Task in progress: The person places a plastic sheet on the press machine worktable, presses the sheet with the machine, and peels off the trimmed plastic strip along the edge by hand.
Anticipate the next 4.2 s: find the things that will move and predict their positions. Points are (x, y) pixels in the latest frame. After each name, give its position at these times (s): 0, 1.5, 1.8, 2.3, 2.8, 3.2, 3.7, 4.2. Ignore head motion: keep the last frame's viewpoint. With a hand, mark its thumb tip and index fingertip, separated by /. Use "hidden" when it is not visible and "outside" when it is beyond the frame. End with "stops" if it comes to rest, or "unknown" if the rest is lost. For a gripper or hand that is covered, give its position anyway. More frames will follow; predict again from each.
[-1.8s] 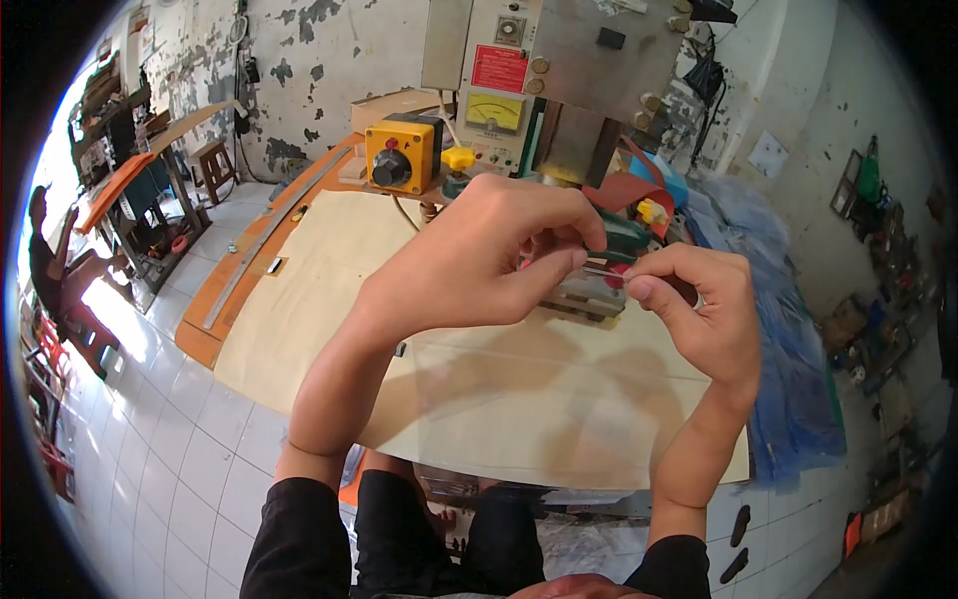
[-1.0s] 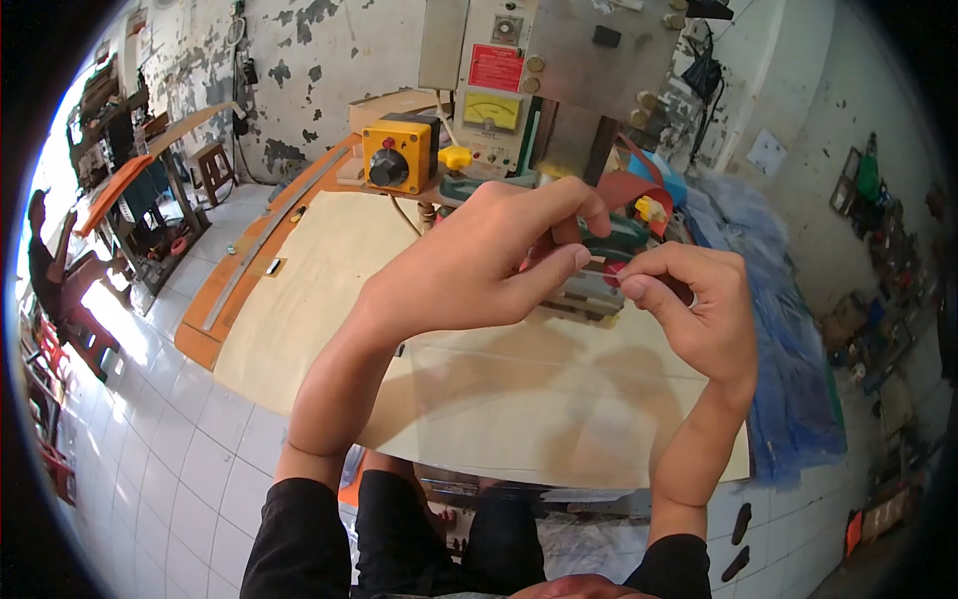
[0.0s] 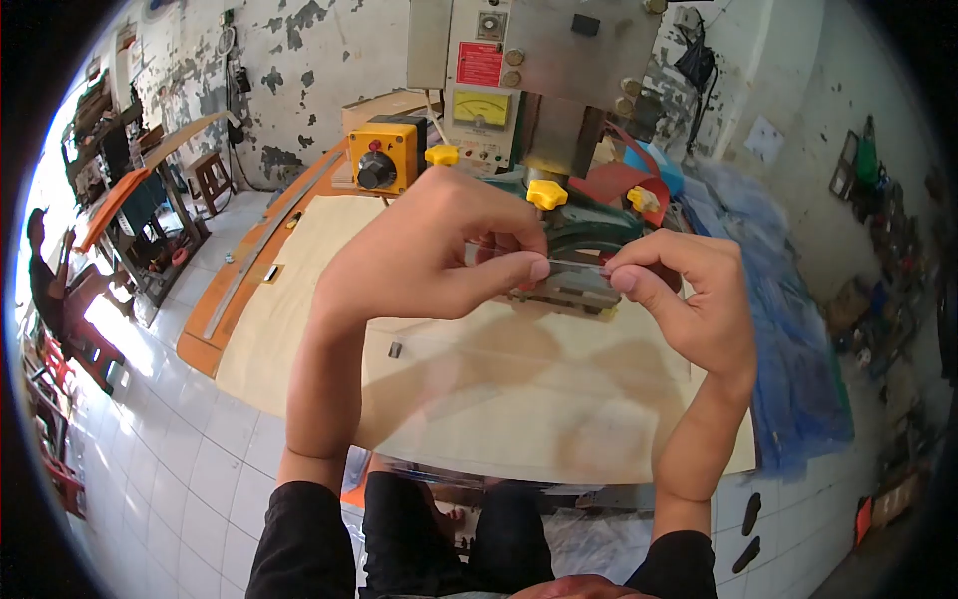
left hand: (535, 268)/(526, 262) (552, 268)/(549, 271) (545, 263)/(565, 259) (536, 272)/(566, 271) (528, 270)/(553, 271) (533, 263)/(558, 257) (555, 279)/(574, 266) (550, 268)/(566, 253)

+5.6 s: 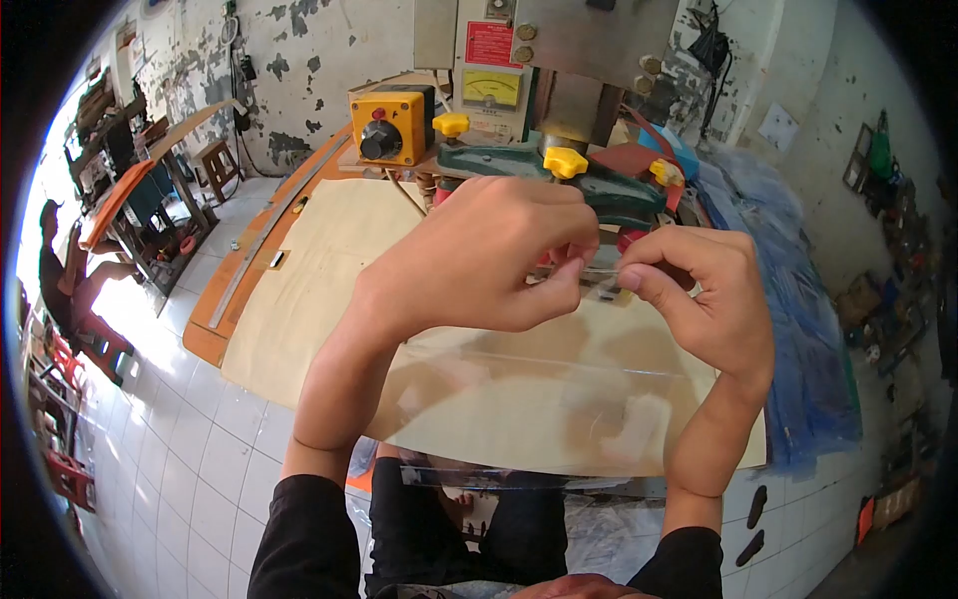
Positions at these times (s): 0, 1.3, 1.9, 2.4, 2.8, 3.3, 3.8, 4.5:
clear plastic sheet: (527, 371) (528, 372) (522, 373) (511, 362) stops
left hand: (562, 260)/(568, 252) (562, 253)/(564, 244) (588, 284)/(575, 267) (549, 258)/(538, 249) (551, 262)/(540, 254) (555, 265)/(541, 256) (553, 267)/(547, 258) (561, 264)/(551, 251)
right hand: (629, 271)/(633, 267) (632, 271)/(636, 266) (631, 270)/(635, 262) (679, 258)/(676, 246) (672, 261)/(670, 255) (668, 263)/(670, 256) (675, 281)/(659, 249) (648, 279)/(647, 246)

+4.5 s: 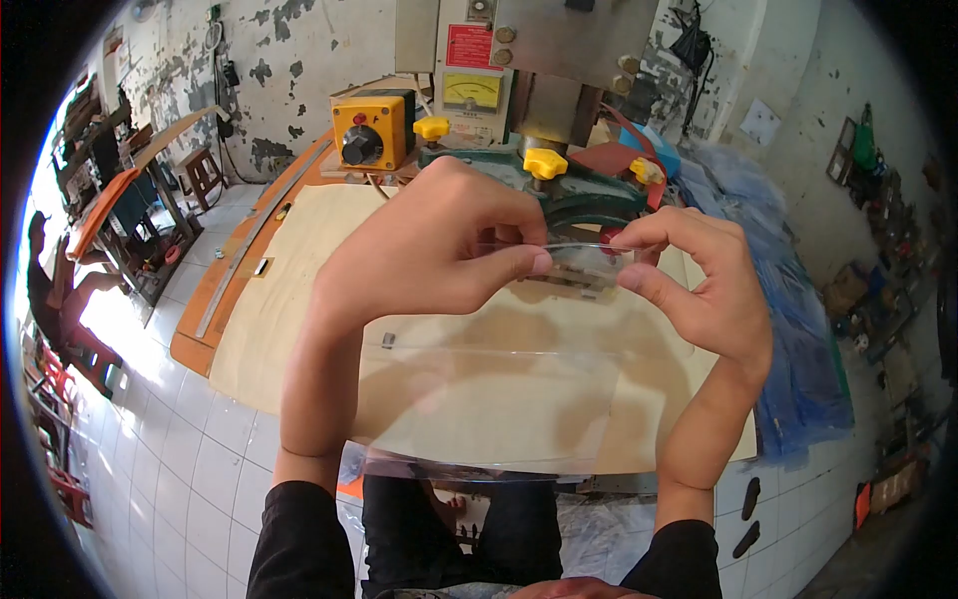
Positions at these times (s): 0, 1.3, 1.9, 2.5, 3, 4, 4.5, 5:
right hand: (628, 277)/(626, 245) (630, 256)/(625, 240) stops

